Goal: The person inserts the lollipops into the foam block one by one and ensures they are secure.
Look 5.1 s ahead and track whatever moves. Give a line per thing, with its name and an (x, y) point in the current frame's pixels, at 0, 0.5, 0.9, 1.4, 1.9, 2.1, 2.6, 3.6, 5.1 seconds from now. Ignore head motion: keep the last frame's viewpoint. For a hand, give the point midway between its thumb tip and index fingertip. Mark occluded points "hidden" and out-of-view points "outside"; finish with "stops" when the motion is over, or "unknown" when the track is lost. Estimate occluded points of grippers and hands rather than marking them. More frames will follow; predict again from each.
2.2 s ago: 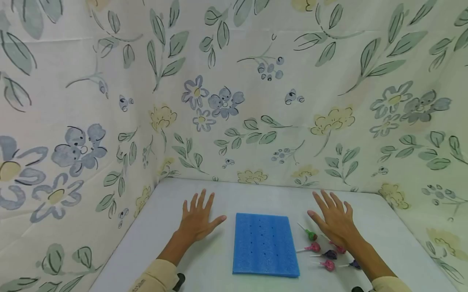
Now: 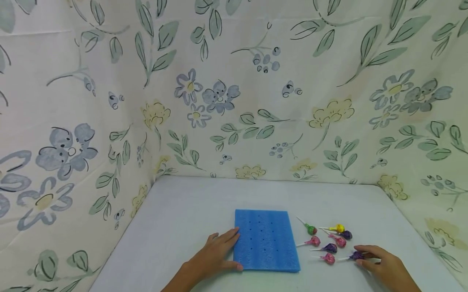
purple lollipop: (357, 255) (357, 255) (361, 257) (356, 243) (342, 229) (336, 228) (316, 221) (272, 216) (251, 214)
right hand: (354, 258) (355, 258) (356, 259) (351, 241) (337, 229) (329, 229) (311, 228) (268, 225) (249, 222)

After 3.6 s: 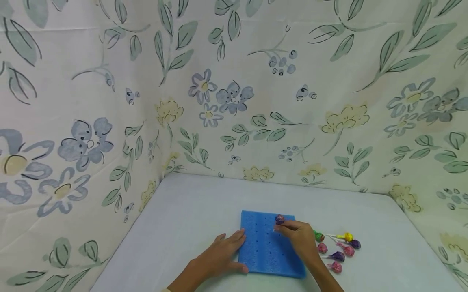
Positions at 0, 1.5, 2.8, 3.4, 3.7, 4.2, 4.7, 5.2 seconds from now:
purple lollipop: (280, 219) (258, 216) stops
right hand: (275, 228) (256, 224) (271, 219) (288, 224) (297, 227) (313, 229) (329, 230) (346, 233)

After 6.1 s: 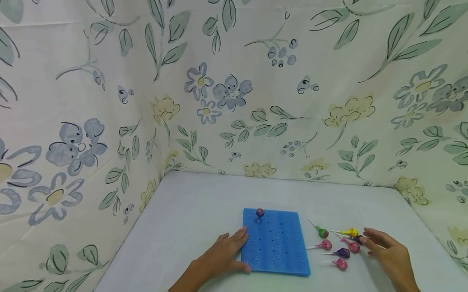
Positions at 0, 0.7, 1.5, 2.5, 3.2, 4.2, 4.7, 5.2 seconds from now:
purple lollipop: (361, 240) (360, 239) (362, 241) (361, 231) (358, 224) (331, 218) (316, 218) (303, 219)
right hand: (365, 235) (363, 238) (363, 239) (362, 230) (358, 223) (327, 224) (313, 224) (300, 226)

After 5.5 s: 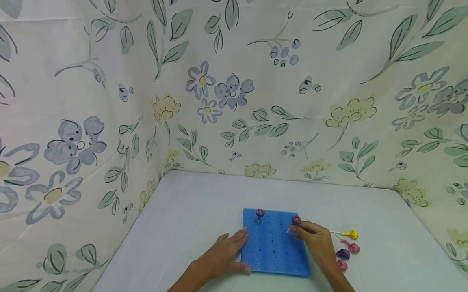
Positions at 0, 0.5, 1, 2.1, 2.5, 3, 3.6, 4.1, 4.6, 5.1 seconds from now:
purple lollipop: (296, 220) (286, 220) (275, 219) (263, 221) stops
right hand: (293, 227) (282, 227) (271, 226) (260, 229) (260, 229) (262, 227) (277, 230) (295, 232) (313, 232) (333, 233)

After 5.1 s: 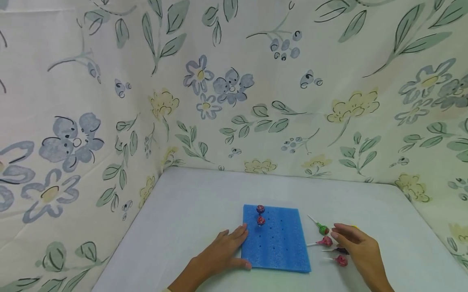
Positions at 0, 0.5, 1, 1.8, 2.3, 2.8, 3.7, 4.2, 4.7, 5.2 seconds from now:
pink lollipop: (355, 244) (355, 244) (355, 244) (355, 244) (357, 242) (358, 236) (353, 229) (336, 224) (311, 224) (297, 226)
right hand: (334, 230) (352, 234) (359, 239) (357, 246) (359, 242) (357, 234) (349, 225) (333, 230) (310, 230) (296, 232)

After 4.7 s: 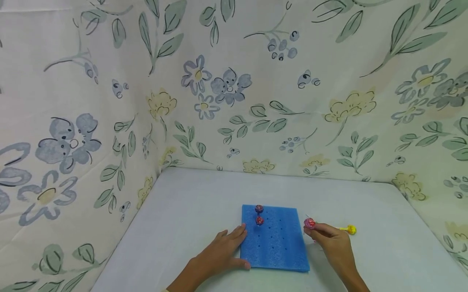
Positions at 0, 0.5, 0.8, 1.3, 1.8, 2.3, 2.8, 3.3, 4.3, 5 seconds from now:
pink lollipop: (309, 223) (295, 226) (286, 228) (272, 230) (264, 229) stops
right hand: (308, 229) (294, 231) (285, 233) (270, 234) (262, 234) (260, 236) (267, 234) (284, 234) (319, 225) (343, 225)

